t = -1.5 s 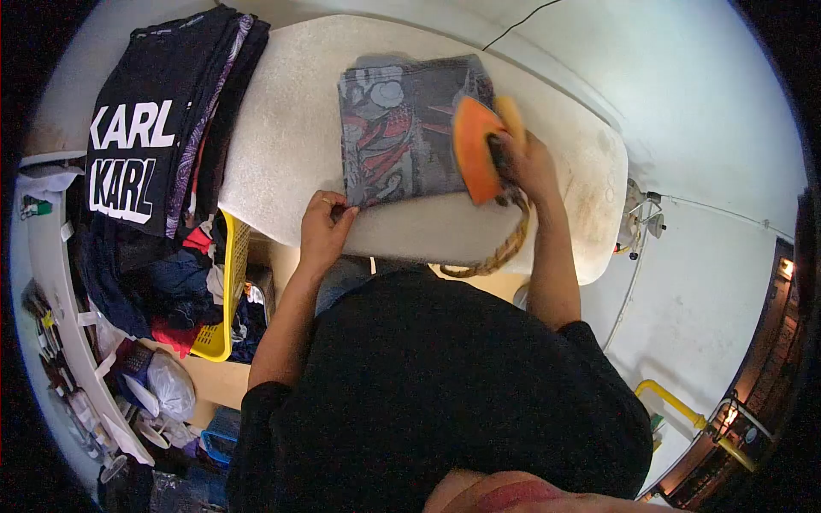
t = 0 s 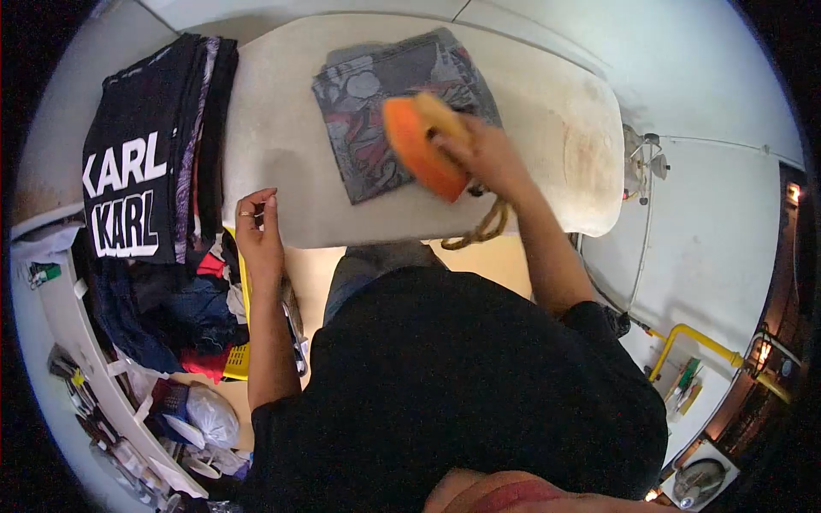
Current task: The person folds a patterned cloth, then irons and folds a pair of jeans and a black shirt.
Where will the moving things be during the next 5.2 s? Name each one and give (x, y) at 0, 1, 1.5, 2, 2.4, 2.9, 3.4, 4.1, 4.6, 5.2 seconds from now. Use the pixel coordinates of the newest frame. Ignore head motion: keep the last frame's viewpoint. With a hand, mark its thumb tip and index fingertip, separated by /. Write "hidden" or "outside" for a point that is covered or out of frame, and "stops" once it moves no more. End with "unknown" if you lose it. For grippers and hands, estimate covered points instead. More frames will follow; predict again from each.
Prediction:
grey patterned cloth: (400, 113) (411, 107) (198, 126) (136, 158) stops
orange iron: (426, 144) (557, 122) stops
blue jeans: (199, 305) (199, 305) (199, 305) (199, 305) (199, 305) (199, 305) (199, 305) (182, 320) (136, 378) (158, 348)
small beige cloth: (236, 300) (236, 300) (236, 300) (236, 300) (236, 300) (244, 297) (221, 264) stops
left hand: (270, 196)/(271, 190) (349, 178)/(345, 185) (55, 325)/(58, 293) (181, 271)/(160, 257) (216, 281)/(201, 277) (245, 264)/(235, 265) (200, 274)/(198, 278) (198, 287)/(196, 286) (129, 349)/(149, 362) (188, 348)/(136, 363)
right hand: (437, 138)/(450, 122) (503, 99)/(509, 89) unknown

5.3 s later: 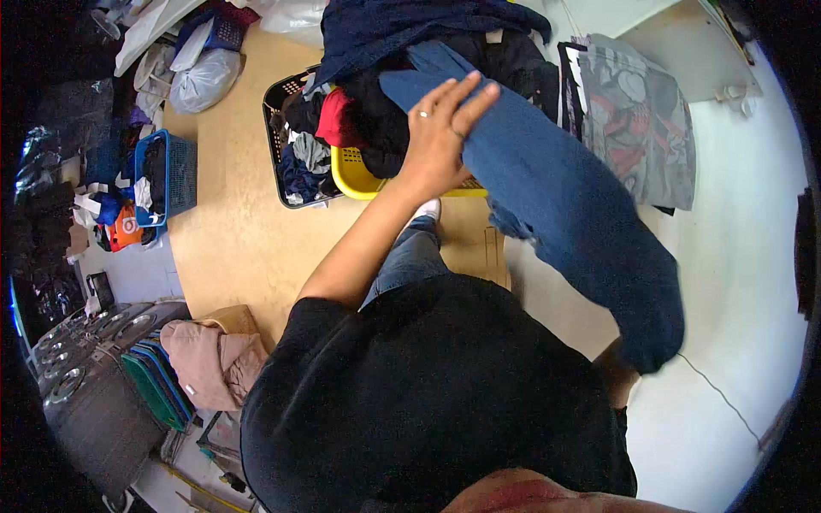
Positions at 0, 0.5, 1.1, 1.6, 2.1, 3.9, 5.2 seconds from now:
orange iron: (578, 409) (578, 409) (578, 409) (577, 425) stops
blue jeans: (558, 192) (608, 393) (590, 330) (592, 331) (574, 375) hidden (605, 333)
left hand: (489, 153)/(498, 90) (556, 364)/(590, 338) (538, 384)/(556, 380) (545, 360)/(556, 361) (583, 440)/(598, 434) unknown
right hand: (645, 279)/(668, 243) (707, 407)/(717, 399) (581, 433)/(592, 434) (586, 434)/(604, 436) (578, 371)/(592, 366) unknown

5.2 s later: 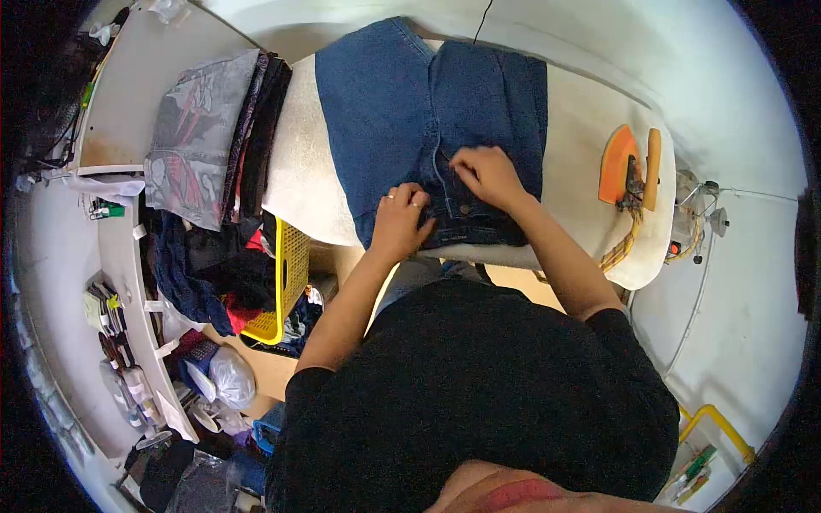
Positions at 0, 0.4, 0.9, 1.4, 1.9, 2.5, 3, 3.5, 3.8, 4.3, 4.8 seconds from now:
orange iron: (627, 167) (627, 167) (627, 167) (627, 167) (627, 167) (627, 167) (627, 167) (624, 166) (483, 142) (397, 232) (498, 156)
blue jeans: (436, 128) (427, 124) (432, 136) (443, 139) (464, 155) (449, 150) (452, 144) (433, 155) (397, 171) (397, 171) (418, 168)
left hand: (428, 212)/(422, 196) (409, 186)/(403, 182) (414, 142)/(428, 120) (447, 182)/(439, 147) (371, 217)/(360, 205) (370, 228)/(344, 209) (467, 176)/(463, 138) (455, 247)/(463, 223) (343, 193)/(327, 190) (301, 222)/(303, 221) (355, 248)/(351, 248)
right hand: (458, 170)/(457, 163) (438, 144)/(439, 134) (454, 185)/(456, 180) (500, 196)/(504, 172) (568, 230)/(559, 207) (538, 224)/(534, 215) (572, 119)/(578, 122) (636, 148)/(636, 150) (488, 122)/(498, 113) (390, 247)/(389, 214) (503, 149)/(505, 135)

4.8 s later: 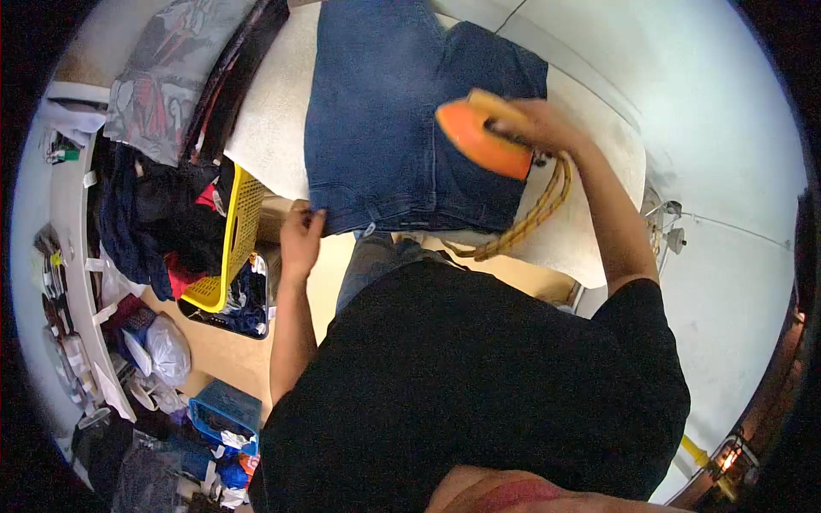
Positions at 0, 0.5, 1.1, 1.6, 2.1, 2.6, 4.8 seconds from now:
orange iron: (485, 133) (512, 111) (605, 200) stops
blue jeans: (417, 122) (435, 129) (455, 147) (481, 141) hidden hidden hidden
left hand: (320, 207)/(315, 207) (311, 211)/(309, 206) (322, 226)/(328, 202) (327, 171)/(330, 146) unknown
right hand: (496, 126)/(497, 115) (522, 92)/(527, 92) (613, 190)/(632, 179) (510, 214)/(508, 194) unknown

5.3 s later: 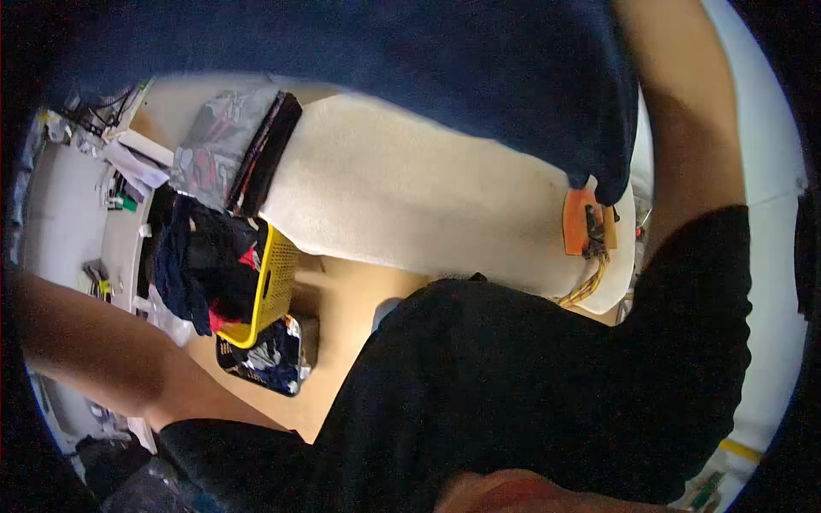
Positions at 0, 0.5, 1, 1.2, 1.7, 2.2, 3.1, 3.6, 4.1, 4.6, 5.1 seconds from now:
orange iron: (586, 223) (586, 223) (586, 223) (586, 223) (586, 223) (586, 223) (586, 223) (590, 230) (478, 165) (420, 158) (377, 137)
blue jeans: hidden hidden (377, 209) (379, 212) (359, 202) (407, 234) (433, 186) (433, 186) (419, 186) (393, 178) (392, 193)

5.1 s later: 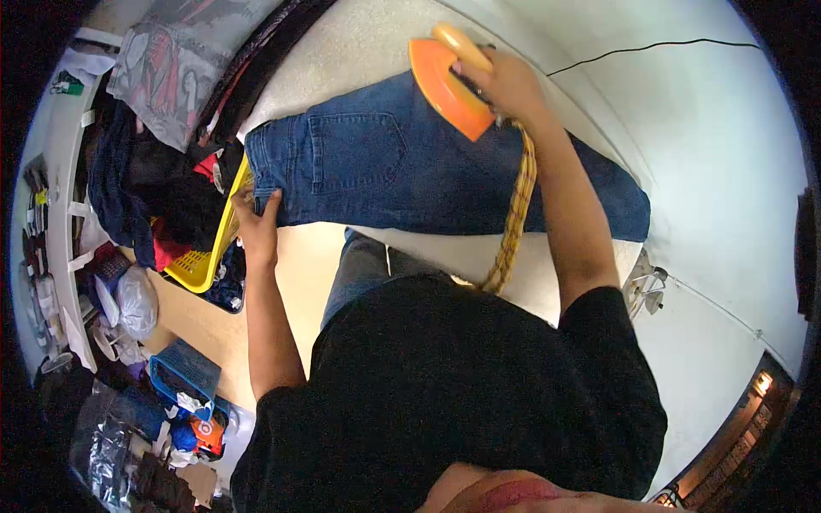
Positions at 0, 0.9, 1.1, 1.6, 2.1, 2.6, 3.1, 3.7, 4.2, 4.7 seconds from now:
orange iron: (452, 85) (589, 206) (533, 200) (477, 199) (630, 240) (632, 249) (590, 249) (674, 315) (686, 324) (686, 324)
blue jeans: (436, 160) (450, 163) (448, 163) (459, 152) (464, 172) (389, 190) (396, 189) (409, 185) (498, 239) (517, 202)
left hand: (276, 189)/(255, 181) (272, 202)/(270, 188) (282, 197)/(291, 188) (289, 186)/(297, 173) (246, 211)/(262, 192) (191, 267)/(188, 250) (174, 256)/(174, 242) (167, 258)/(162, 246) (90, 220)/(110, 188) (251, 127)/(253, 106)
right hand: (460, 67)/(478, 60) (596, 194)/(597, 196) (540, 187)/(547, 175) (462, 199)/(472, 167) (604, 201)/(604, 199) (604, 206)/(598, 210) (545, 217)/(546, 210) (638, 267)/(646, 271) (631, 223)/(627, 216) (655, 319)/(657, 310)

